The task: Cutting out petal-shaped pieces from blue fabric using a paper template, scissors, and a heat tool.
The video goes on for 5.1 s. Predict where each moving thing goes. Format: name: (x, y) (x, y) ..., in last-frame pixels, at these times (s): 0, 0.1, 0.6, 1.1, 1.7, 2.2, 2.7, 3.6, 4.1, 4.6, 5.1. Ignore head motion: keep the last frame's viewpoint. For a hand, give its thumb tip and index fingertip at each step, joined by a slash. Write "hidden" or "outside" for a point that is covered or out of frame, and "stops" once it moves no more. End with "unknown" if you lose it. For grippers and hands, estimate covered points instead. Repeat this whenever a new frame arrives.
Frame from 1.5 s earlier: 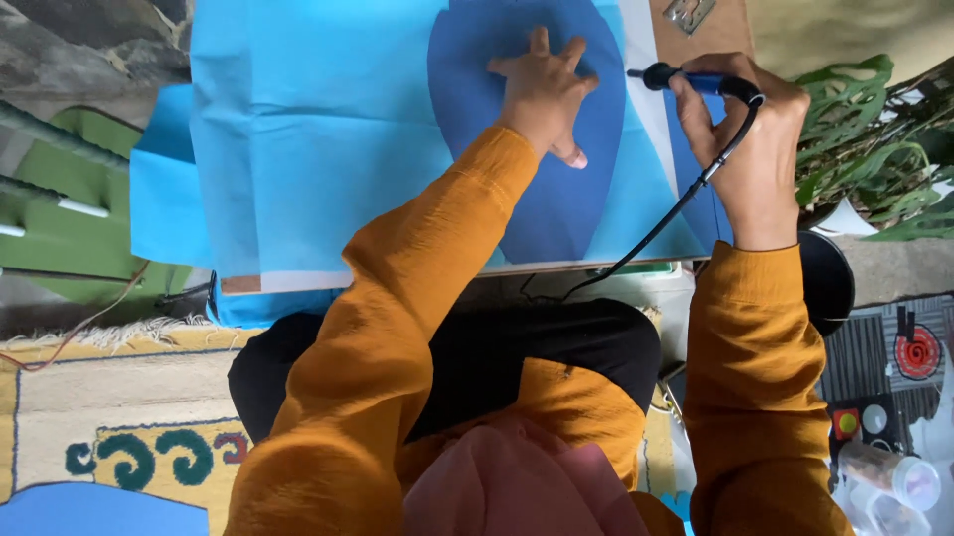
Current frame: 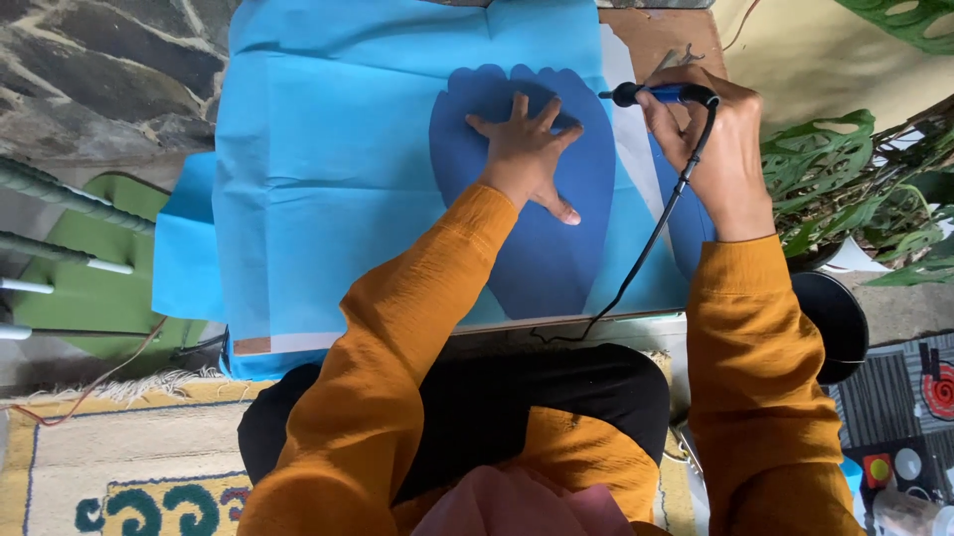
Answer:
blue and black soldering iron: (656, 94) (652, 90) (667, 102) (684, 113) (674, 105) (661, 79) (649, 62) (613, 49) (598, 45) (588, 49) (576, 39)
right hand: (638, 90)/(650, 93) (637, 88)/(647, 88) (654, 100)/(664, 95) (670, 107)/(685, 112) (660, 100)/(675, 102) (644, 73)/(663, 91) (632, 59)/(649, 65) (596, 46)/(614, 42) (579, 44)/(597, 36) (569, 47)/(586, 41) (558, 36)/(573, 26)

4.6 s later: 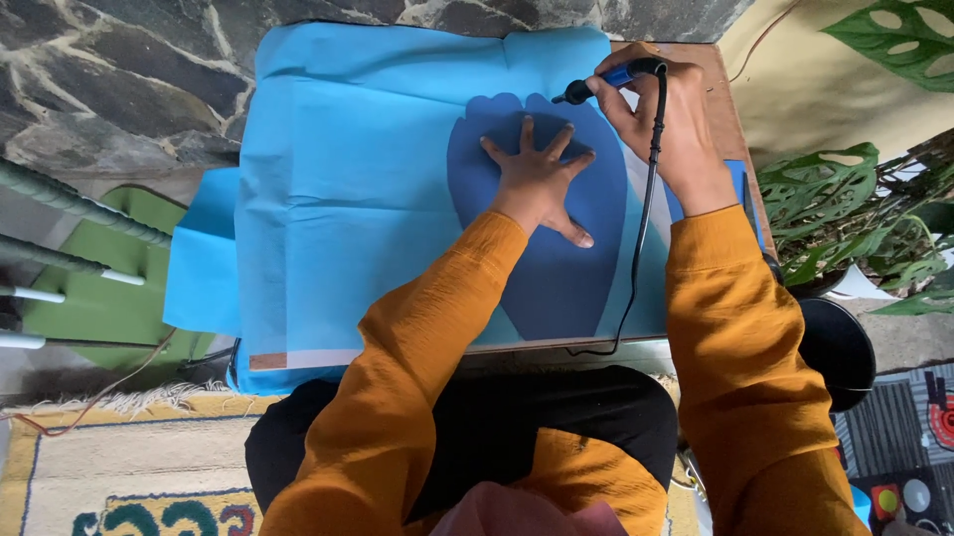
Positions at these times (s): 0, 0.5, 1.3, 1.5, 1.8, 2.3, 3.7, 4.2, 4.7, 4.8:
blue and black soldering iron: (605, 82) (593, 72) (572, 71) (572, 73) (574, 72) (559, 63) (510, 69) (498, 77) stops
left hand: (587, 250)/(592, 154) (588, 249)/(591, 156) (588, 250)/(590, 155) (589, 250)/(592, 155) (592, 249)/(567, 141) (591, 247)/(566, 144) (592, 247)/(571, 144) (592, 248)/(573, 133) stops
right hand: (587, 80)/(603, 74) (577, 69)/(591, 60) (556, 68)/(569, 62) (553, 70)/(569, 73) (554, 72)/(571, 66) (538, 64)/(564, 69) (493, 71)/(511, 69) (482, 80)/(495, 81) (475, 85)/(490, 84) (473, 85)/(495, 98)

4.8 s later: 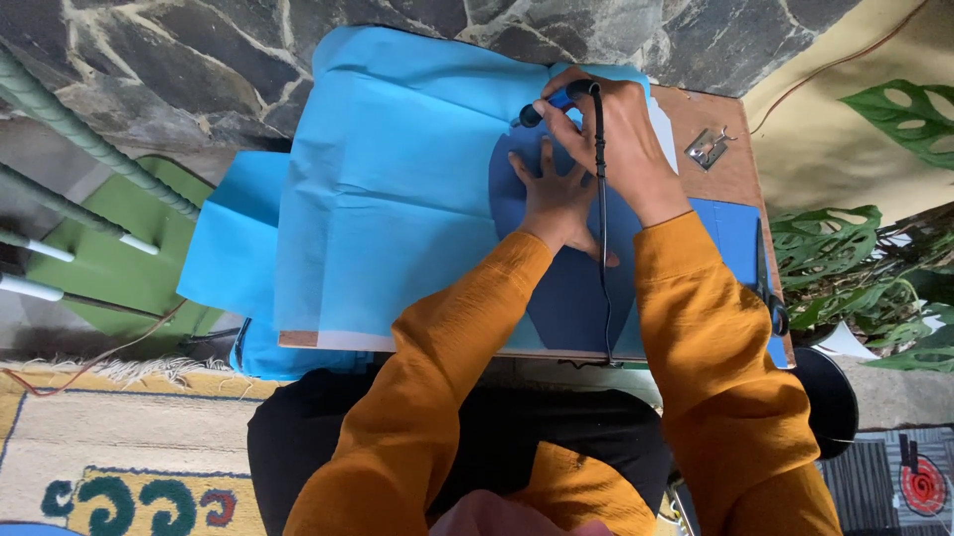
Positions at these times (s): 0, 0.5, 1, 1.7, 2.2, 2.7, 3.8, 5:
blue and black soldering iron: (555, 101) (554, 103) (546, 113) (540, 131) (539, 134) (531, 161) (541, 210) (549, 250)
left hand: (617, 270)/(607, 158) (616, 267)/(610, 160) (617, 270)/(607, 159) (616, 268)/(598, 146) (615, 258)/(610, 185) (617, 269)/(614, 196) (612, 269)/(604, 223) (603, 270)/(602, 234)
right hand: (538, 101)/(552, 116) (540, 103)/(550, 106) (529, 112)/(538, 108) (525, 131)/(543, 137) (523, 136)/(559, 161) (513, 163)/(548, 184) (529, 204)/(526, 197) (533, 243)/(536, 239)

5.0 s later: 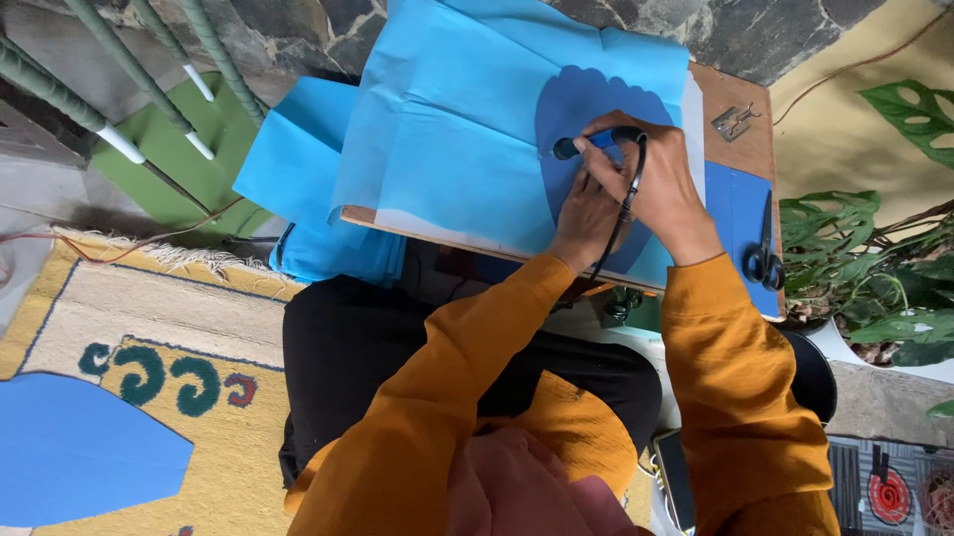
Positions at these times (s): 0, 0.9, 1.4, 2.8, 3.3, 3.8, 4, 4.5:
blue and black soldering iron: (595, 141) (603, 168) (610, 183) (591, 150) (685, 166) (837, 408) (767, 403) (642, 292)
left hand: (626, 205)/(630, 174) (635, 217)/(637, 184) (634, 219)/(635, 186) (634, 217)/(635, 181) (631, 218)/(634, 184) (596, 211)/(605, 200) (594, 220)/(613, 196) (598, 232)/(610, 159)
right hand: (583, 133)/(585, 132) (592, 159)/(595, 157) (599, 174)/(598, 174) (575, 149)/(583, 143) (678, 166)/(683, 155) (900, 473)/(898, 492) (779, 406)/(789, 401) (635, 297)/(644, 289)

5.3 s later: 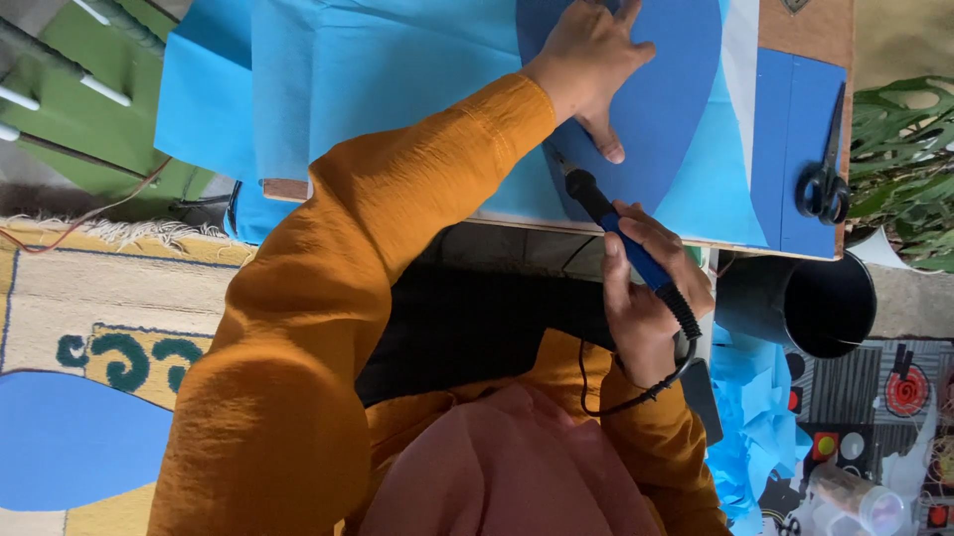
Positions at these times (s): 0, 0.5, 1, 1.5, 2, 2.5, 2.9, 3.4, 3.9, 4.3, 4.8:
blue and black soldering iron: (622, 238) (620, 251) (635, 272) (618, 254) (596, 244) (620, 290) (618, 278) (635, 304) (644, 317) stops
left hand: (616, 168)/(636, 55) (618, 166)/(641, 52) (618, 165)/(636, 55) (620, 166)/(637, 56) (621, 168)/(639, 54) (617, 183)/(634, 55) (621, 182)/(630, 58) (619, 177)/(639, 48) (611, 189)/(639, 62) (611, 187)/(639, 56) (602, 178)/(640, 55)
right hand: (607, 238)/(622, 225) (611, 252)/(628, 244) (629, 276)/(645, 264) (610, 259)/(626, 248) (586, 247)/(605, 235) (614, 290)/(633, 278) (616, 281)/(635, 268) (633, 306)/(650, 293) (641, 315)/(657, 306) (649, 318)/(666, 309) (643, 319)/(658, 306)

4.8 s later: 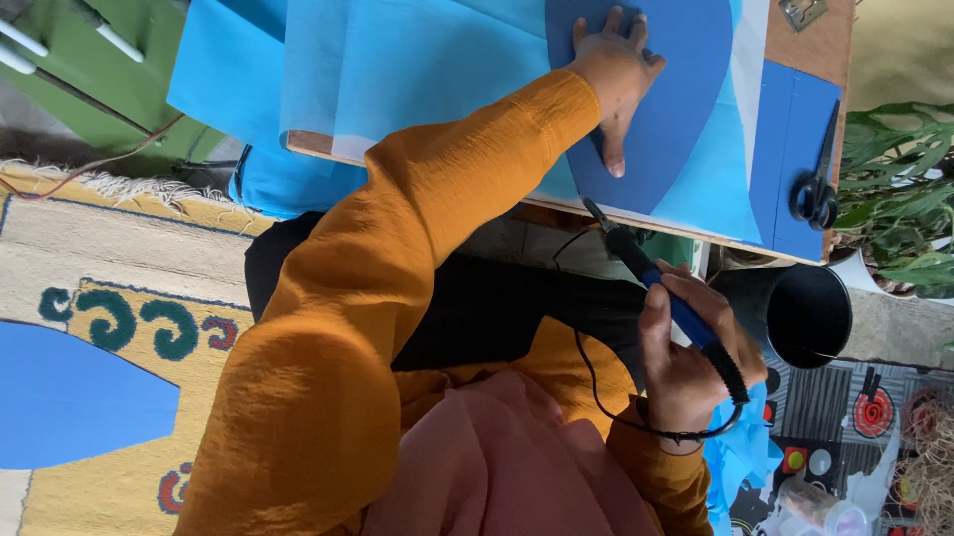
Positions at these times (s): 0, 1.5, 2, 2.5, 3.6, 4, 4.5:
blue and black soldering iron: (657, 284) (814, 38) (846, 50) stops
light blue fabric offcut: (713, 182) (713, 182) (730, 158) (723, 174) (712, 200) (704, 190) (700, 158)
left hand: (612, 171)/(656, 58) (604, 178)/(645, 61) (632, 183)/(675, 73) (632, 184)/(674, 75) (634, 176)/(667, 85) (635, 157)/(685, 60) (636, 157)/(682, 65)
right hand: (653, 289)/(667, 279) (807, 77)/(796, 45) (646, 258)/(701, 182) (677, 260)/(707, 199) (731, 129)/(751, 100) (723, 92)/(737, 67) (740, 73)/(766, 36)

